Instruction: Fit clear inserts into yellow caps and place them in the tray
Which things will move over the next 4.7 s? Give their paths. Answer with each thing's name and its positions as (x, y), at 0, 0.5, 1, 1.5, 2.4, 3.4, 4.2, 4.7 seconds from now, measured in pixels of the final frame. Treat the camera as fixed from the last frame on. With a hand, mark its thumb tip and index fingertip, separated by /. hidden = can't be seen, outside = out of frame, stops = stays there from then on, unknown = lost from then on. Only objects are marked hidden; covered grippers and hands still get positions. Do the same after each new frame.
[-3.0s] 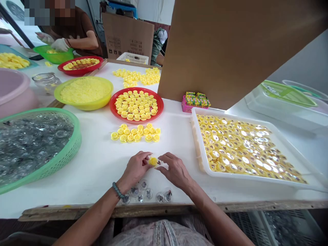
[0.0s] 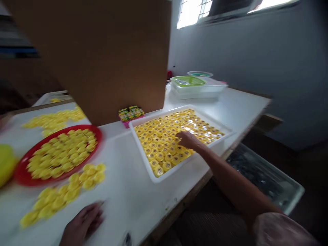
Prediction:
clear printed insert: (127, 239) (127, 239) (124, 230) (114, 228) (99, 216) (96, 216) (96, 213) (114, 196)
left hand: (101, 207)/(99, 205) (101, 208)/(101, 208) (101, 210)/(103, 209) (105, 239)/(109, 233) (90, 226)/(87, 227) (86, 226)/(91, 213) (87, 220)/(88, 216) (84, 192)/(84, 183)
right hand: (181, 142)/(177, 138) (130, 235)/(122, 238) (123, 235)/(117, 231) (111, 239)/(112, 231) (93, 222)/(99, 216) (93, 218)/(94, 212) (94, 223)/(83, 218) (108, 204)/(106, 197)

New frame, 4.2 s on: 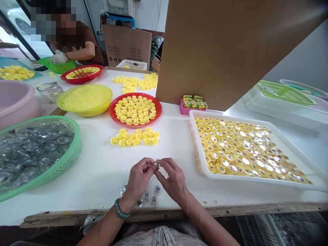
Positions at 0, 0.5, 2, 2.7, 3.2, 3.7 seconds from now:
clear printed insert: (157, 165) (167, 161) (156, 160) stops
yellow cap: (147, 141) (148, 141) (154, 161) stops
left hand: (158, 165)/(156, 164) (149, 145)/(151, 139) (151, 162)/(154, 160) (151, 160)/(155, 159) (151, 161)/(155, 159) (156, 161)/(155, 160)
right hand: (159, 171)/(155, 163) (166, 164)/(166, 159) (158, 162)/(156, 160) (160, 161)/(155, 162) (159, 163)/(156, 165) (156, 164)/(157, 162)

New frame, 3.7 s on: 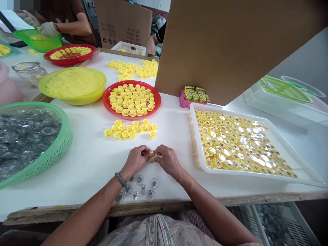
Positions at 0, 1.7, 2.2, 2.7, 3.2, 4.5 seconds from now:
yellow cap: (153, 156) (257, 156) (262, 157) hidden hidden hidden
clear printed insert: (154, 183) (154, 183) (154, 183) (154, 183) (153, 182) (155, 154)
right hand: (153, 158)/(154, 156) (247, 160)/(245, 154) (252, 158)/(249, 156) (254, 154)/(248, 149) (165, 189)/(155, 185) (157, 159)/(155, 149)

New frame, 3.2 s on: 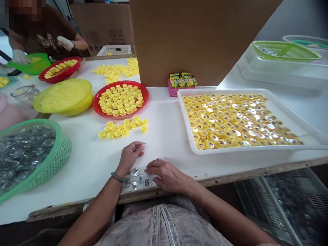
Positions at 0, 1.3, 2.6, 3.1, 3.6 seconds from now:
clear printed insert: (149, 172) (147, 146) (157, 142) (154, 142) (153, 142)
yellow cap: (144, 128) (144, 128) (151, 144) stops
left hand: (145, 146)/(144, 144) (142, 144)/(143, 147) (149, 146)/(150, 140) stops
right hand: (156, 176)/(146, 174) (146, 150)/(142, 141) (156, 145)/(153, 141) (153, 143)/(150, 142) (153, 143)/(149, 142)

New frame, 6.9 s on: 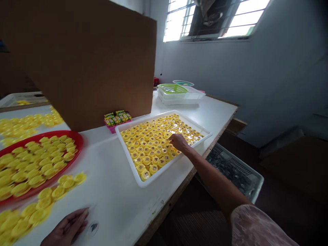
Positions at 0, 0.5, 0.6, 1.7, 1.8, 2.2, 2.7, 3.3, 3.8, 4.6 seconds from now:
clear printed insert: (94, 228) (96, 225) (93, 223) (95, 209) (93, 210) (91, 219) (98, 212) (101, 199) (101, 201) (95, 210)
yellow cap: hidden hidden hidden (34, 217) (34, 217) (34, 217) (34, 217) (34, 217) (37, 213) (67, 227)
left hand: (85, 211)/(84, 208) (81, 214)/(83, 211) (79, 215)/(82, 212) (80, 214)/(84, 210) (78, 214)/(83, 210) (81, 221)/(86, 215) (86, 218)/(87, 214) (90, 203)/(93, 202) (43, 214)/(39, 212) (71, 230)/(70, 219)
right hand: (172, 141)/(169, 139) (95, 231)/(93, 231) (92, 235)/(93, 237) (85, 209)/(91, 207) (86, 209)/(90, 205) (86, 225)/(81, 218) (90, 222)/(87, 212) (94, 208)/(91, 200) (92, 209)/(91, 199) (84, 224)/(81, 215)

